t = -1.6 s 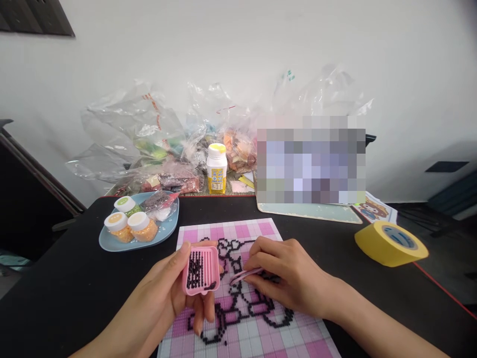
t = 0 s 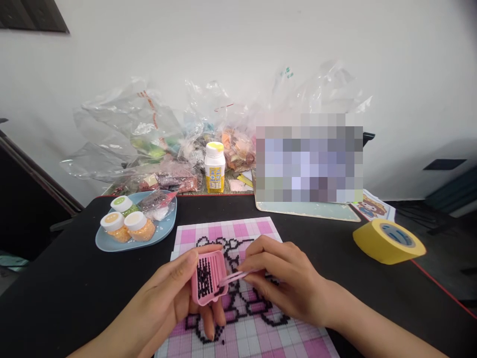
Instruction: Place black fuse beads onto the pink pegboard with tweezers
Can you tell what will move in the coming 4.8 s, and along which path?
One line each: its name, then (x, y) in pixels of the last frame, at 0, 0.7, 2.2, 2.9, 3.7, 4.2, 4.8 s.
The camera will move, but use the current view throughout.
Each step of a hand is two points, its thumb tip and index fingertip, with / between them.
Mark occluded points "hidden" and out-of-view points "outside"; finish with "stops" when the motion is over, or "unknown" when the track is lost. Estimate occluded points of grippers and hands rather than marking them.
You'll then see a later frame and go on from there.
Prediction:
pink ridged bead tray: (209, 276) (194, 265) (197, 268) (201, 271) (214, 284) (217, 290) (191, 265)
pink tweezers: (236, 276) (243, 273) (243, 272) (241, 266) (239, 267) (237, 266) (244, 262)
left hand: (200, 250)/(225, 252) (189, 235)/(210, 276) (199, 245)/(208, 284) (197, 244)/(220, 262) (201, 255)/(227, 249) (204, 261)/(230, 256) (186, 238)/(210, 274)
right hand: (249, 273)/(240, 273) (245, 273)/(243, 273) (246, 273)/(242, 272) (249, 269)/(243, 265) (249, 266)/(236, 262) (248, 266)/(237, 263) (251, 264)/(244, 262)

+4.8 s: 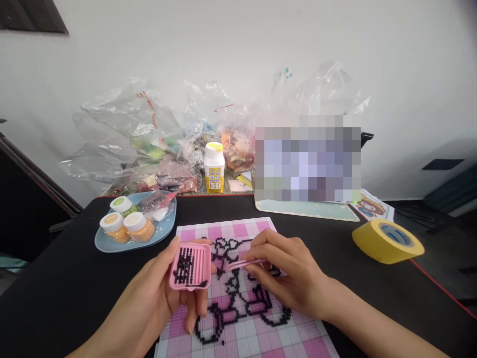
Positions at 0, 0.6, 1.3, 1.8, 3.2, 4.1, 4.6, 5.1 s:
pink ridged bead tray: (191, 266) (189, 266) (189, 266) (189, 265) (193, 268) (210, 282) (215, 287) (189, 263)
pink tweezers: (243, 263) (241, 271) (240, 271) (240, 273) (240, 270) (239, 263) (234, 266) (243, 265)
left hand: (186, 239)/(209, 275) (184, 240)/(213, 273) (185, 240)/(212, 273) (183, 239)/(211, 272) (194, 240)/(215, 274) (200, 253)/(222, 245) (204, 258)/(226, 250) (185, 238)/(208, 275)
right hand: (251, 264)/(244, 262) (245, 271)/(243, 272) (243, 272)/(241, 274) (243, 274)/(240, 275) (246, 270)/(240, 269) (251, 264)/(236, 259) (250, 267)/(235, 263) (248, 267)/(245, 267)

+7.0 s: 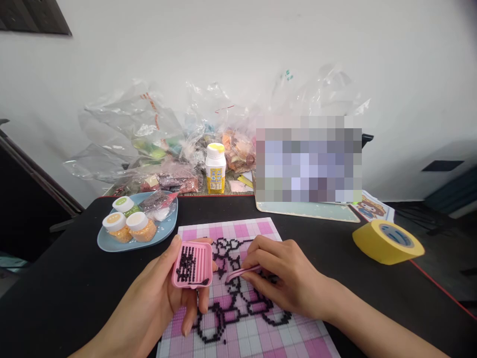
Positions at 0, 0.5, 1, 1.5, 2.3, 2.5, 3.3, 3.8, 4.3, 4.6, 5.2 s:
pink tweezers: (242, 271) (242, 272) (250, 251) (249, 249) (242, 262) (241, 262) (243, 269) (252, 247) (267, 221) (290, 203) (260, 238)
right hand: (245, 272)/(245, 272) (244, 273)/(243, 274) (253, 251)/(250, 254) (251, 250)/(250, 253) (242, 263)/(239, 264) (242, 263)/(238, 263) (246, 269)/(245, 270) (254, 246)/(253, 250) (270, 223)/(270, 229) (285, 206)/(285, 213) (256, 238)/(257, 243)

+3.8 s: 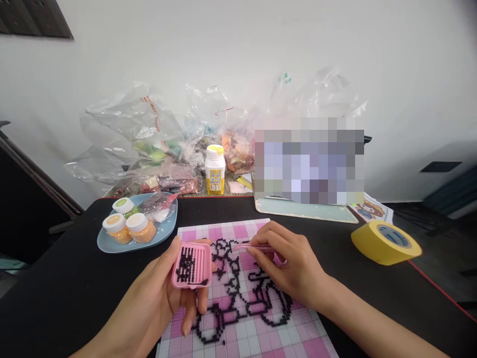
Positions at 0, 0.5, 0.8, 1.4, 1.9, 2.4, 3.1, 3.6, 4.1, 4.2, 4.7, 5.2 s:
pink tweezers: (251, 248) (265, 222) (289, 204) (258, 239) (246, 266) (243, 270) (241, 272) (241, 271) (246, 259) (245, 263) (237, 273) (237, 273)
left hand: (197, 240)/(215, 276) (191, 237)/(211, 282) (193, 240)/(211, 281) (190, 241)/(214, 271) (192, 240)/(215, 273) (187, 238)/(213, 274) (188, 239)/(213, 275) (193, 239)/(211, 276) (192, 238)/(212, 277) (193, 239)/(212, 277) (194, 238)/(211, 280) (190, 239)/(207, 283)
right hand: (253, 247)/(252, 251) (269, 223)/(268, 229) (284, 206)/(283, 214) (254, 238)/(256, 244) (247, 269)/(245, 269) (245, 272)/(243, 272) (243, 274)/(242, 273) (244, 273)/(243, 274) (246, 264)/(245, 264) (245, 267)/(244, 266) (241, 274)/(239, 274) (239, 276)/(237, 275)

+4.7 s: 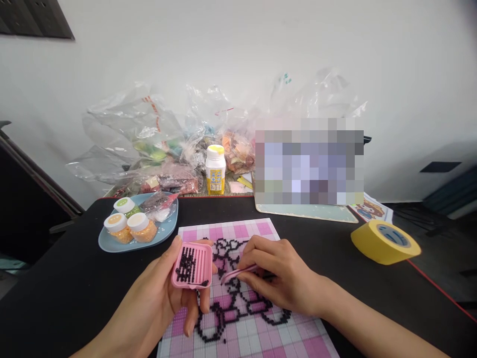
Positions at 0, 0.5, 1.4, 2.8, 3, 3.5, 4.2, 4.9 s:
pink ridged bead tray: (193, 266) (192, 265) (189, 263) (192, 265) (193, 266) (195, 267) (197, 268) (213, 284)
left hand: (195, 237)/(212, 278) (191, 238)/(208, 281) (184, 236)/(212, 271) (196, 239)/(216, 272) (198, 239)/(213, 277) (201, 243)/(213, 275) (200, 244)/(221, 261) (205, 253)/(227, 249)
right hand: (242, 273)/(240, 272) (240, 275)/(237, 274) (243, 271)/(242, 272) (245, 272)/(241, 272) (245, 273)/(242, 272) (246, 273)/(242, 272) (248, 267)/(240, 263) (249, 268)/(233, 264)

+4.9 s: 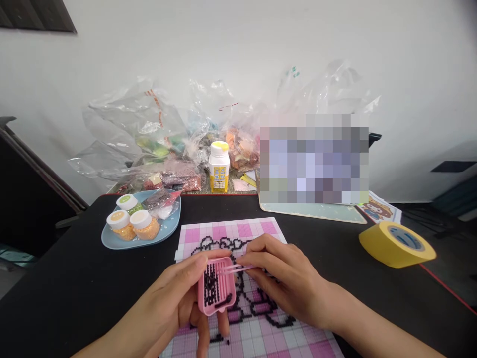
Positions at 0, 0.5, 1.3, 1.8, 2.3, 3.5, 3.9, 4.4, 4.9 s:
pink ridged bead tray: (217, 284) (202, 264) (193, 262) (201, 268) (217, 286) (208, 274) (197, 265) stops
pink tweezers: (238, 267) (243, 259) (246, 270) (247, 266) (239, 270) (246, 261) (251, 259) (246, 269) (249, 264)
left hand: (209, 253)/(231, 249) (198, 239)/(222, 267) (187, 235)/(215, 270) (201, 239)/(223, 257) (211, 255)/(234, 251) (204, 245)/(228, 272) (192, 239)/(217, 276) (189, 238)/(215, 275) (187, 238)/(217, 272)
right hand: (254, 269)/(237, 264) (259, 261)/(246, 259) (248, 272)/(247, 272) (250, 268)/(246, 265) (252, 271)/(238, 266) (261, 262)/(251, 259) (256, 261)/(251, 261) (249, 271)/(247, 271) (250, 266)/(246, 266)

